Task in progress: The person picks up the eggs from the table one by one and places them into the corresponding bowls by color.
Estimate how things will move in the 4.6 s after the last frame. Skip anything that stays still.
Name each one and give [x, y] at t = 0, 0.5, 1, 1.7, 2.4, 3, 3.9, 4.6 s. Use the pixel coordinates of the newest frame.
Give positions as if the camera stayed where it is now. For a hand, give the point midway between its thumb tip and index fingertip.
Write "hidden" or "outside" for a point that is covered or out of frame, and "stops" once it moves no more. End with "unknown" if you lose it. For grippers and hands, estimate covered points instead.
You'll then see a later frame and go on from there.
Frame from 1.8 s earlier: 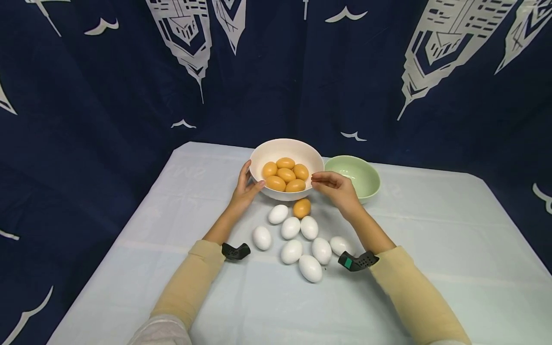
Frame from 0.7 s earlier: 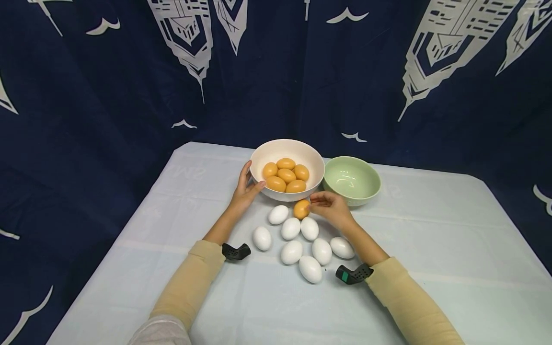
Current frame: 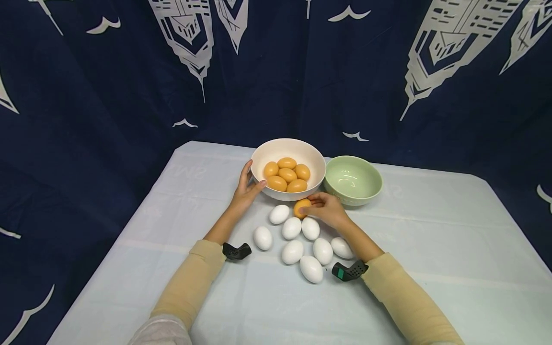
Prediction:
brown egg: [303, 208] [302, 207] [303, 207] [311, 204] [313, 199] [313, 189] [310, 174] [306, 169]
right hand: [310, 204] [307, 206] [308, 205] [318, 203] [322, 198] [322, 189] [318, 172] [314, 167]

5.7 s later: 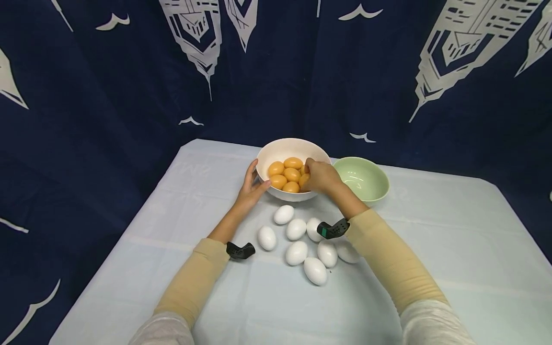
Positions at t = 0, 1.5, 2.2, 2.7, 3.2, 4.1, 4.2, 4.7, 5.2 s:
right hand: [310, 182] [333, 171] [353, 173] [372, 175] [393, 177] [396, 189] [395, 190] [389, 188] [387, 188]

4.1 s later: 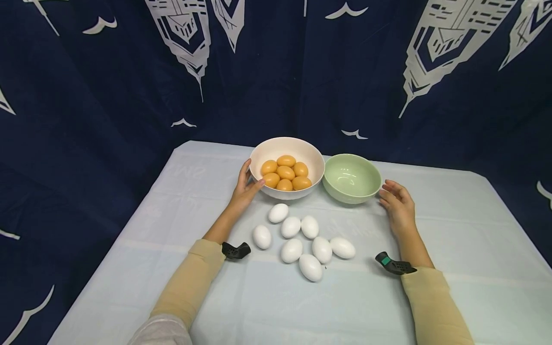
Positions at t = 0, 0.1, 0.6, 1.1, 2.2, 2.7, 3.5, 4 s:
left hand: [263, 170] [263, 170] [262, 170] [262, 169] [269, 219] [271, 236] [272, 241] [273, 228]

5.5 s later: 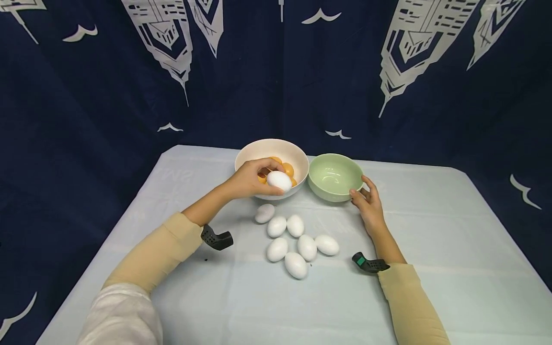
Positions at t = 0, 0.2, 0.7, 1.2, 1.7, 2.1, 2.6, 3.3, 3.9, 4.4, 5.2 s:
white egg: [279, 181] [285, 176] [302, 165] [325, 163] [336, 167] [342, 167] [347, 171] [345, 179] [344, 182] [340, 182] [334, 182]
left hand: [289, 184] [294, 179] [313, 168] [336, 165] [346, 168] [351, 168] [355, 171] [352, 181] [350, 184] [354, 178] [352, 171]

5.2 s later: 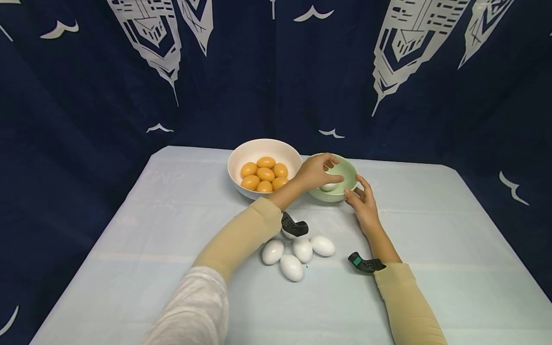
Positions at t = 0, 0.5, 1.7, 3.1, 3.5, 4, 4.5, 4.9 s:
left hand: [346, 171] [341, 178] [298, 199] [263, 212] stops

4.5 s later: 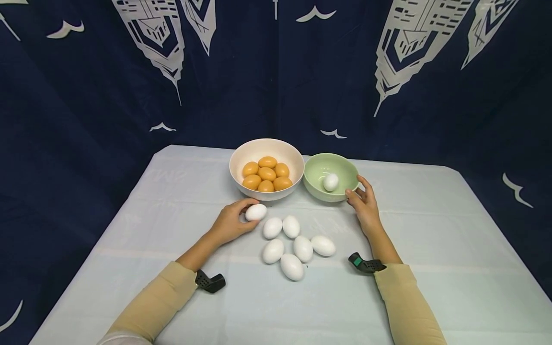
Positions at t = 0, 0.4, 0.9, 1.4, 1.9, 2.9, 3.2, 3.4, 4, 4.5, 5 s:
white egg: [256, 213] [256, 212] [273, 207] [292, 201] [305, 198] [330, 186] [336, 183] [339, 181] [342, 180] stops
left hand: [265, 213] [266, 212] [281, 208] [299, 202] [312, 198] [338, 186] [344, 183] [347, 182] stops

